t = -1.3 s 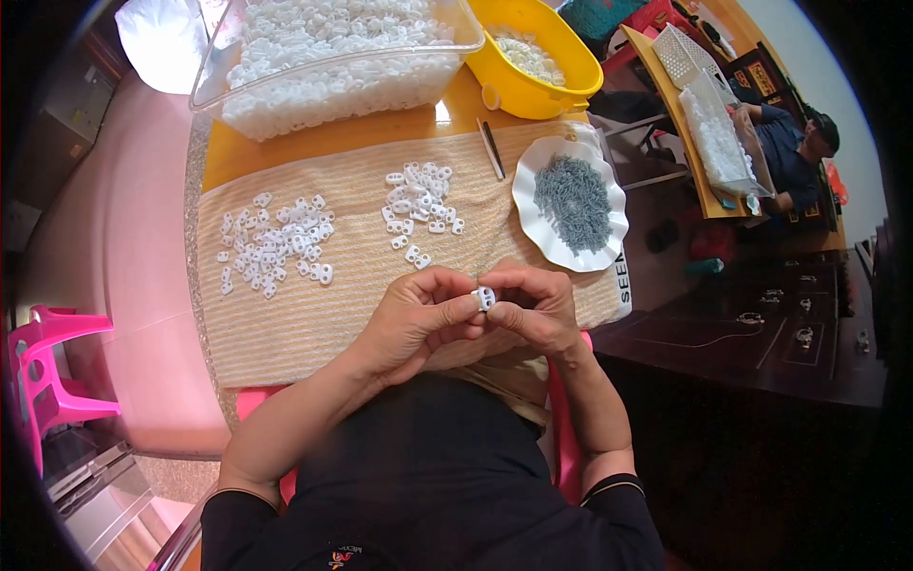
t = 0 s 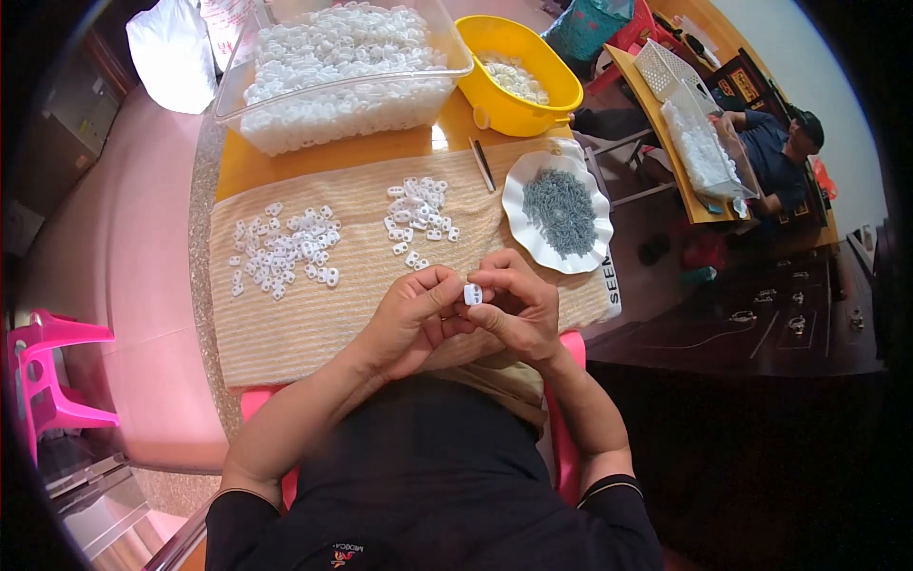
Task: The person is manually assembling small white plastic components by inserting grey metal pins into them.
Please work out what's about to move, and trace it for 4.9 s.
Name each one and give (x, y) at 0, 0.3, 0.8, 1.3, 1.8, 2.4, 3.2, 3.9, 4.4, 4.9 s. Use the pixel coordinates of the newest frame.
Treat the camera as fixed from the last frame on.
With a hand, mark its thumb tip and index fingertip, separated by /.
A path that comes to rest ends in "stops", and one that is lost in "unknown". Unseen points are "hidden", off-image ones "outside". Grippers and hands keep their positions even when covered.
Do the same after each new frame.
white plastic component with pins: (472, 294) (472, 292) (543, 198) hidden hidden hidden hidden hidden hidden hidden
grey metal pin: hidden hidden hidden hidden hidden (429, 259) (467, 239) (511, 217) hidden hidden
left hand: (456, 278)/(465, 289) (455, 275)/(466, 286) (450, 271)/(454, 278) (424, 249)/(428, 255) (384, 222)/(387, 226) (397, 226)/(400, 229) (430, 245)/(432, 246) (407, 233)/(412, 224) (393, 224)/(395, 214) (398, 228)/(400, 218)
right hand: (471, 314)/(471, 281) (469, 313)/(473, 281) (541, 208)/(549, 183) (527, 132)/(532, 119) (459, 262)/(457, 246) (441, 269)/(435, 260) (474, 249)/(470, 239) (513, 226)/(515, 213) (459, 261)/(459, 246) (445, 275)/(431, 265)

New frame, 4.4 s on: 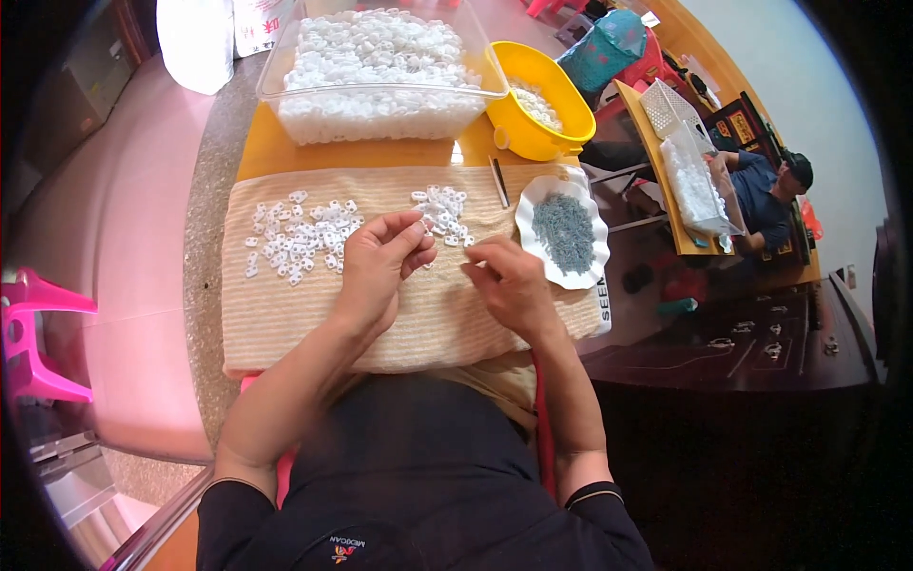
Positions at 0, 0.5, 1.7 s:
small white plastic piece: hidden (436, 266) (468, 270)
left hand: (418, 225)/(420, 217) (423, 229)/(424, 220) (461, 262)/(462, 258)
right hand: (473, 267)/(475, 253) (457, 280)/(446, 268) (470, 263)/(471, 267)

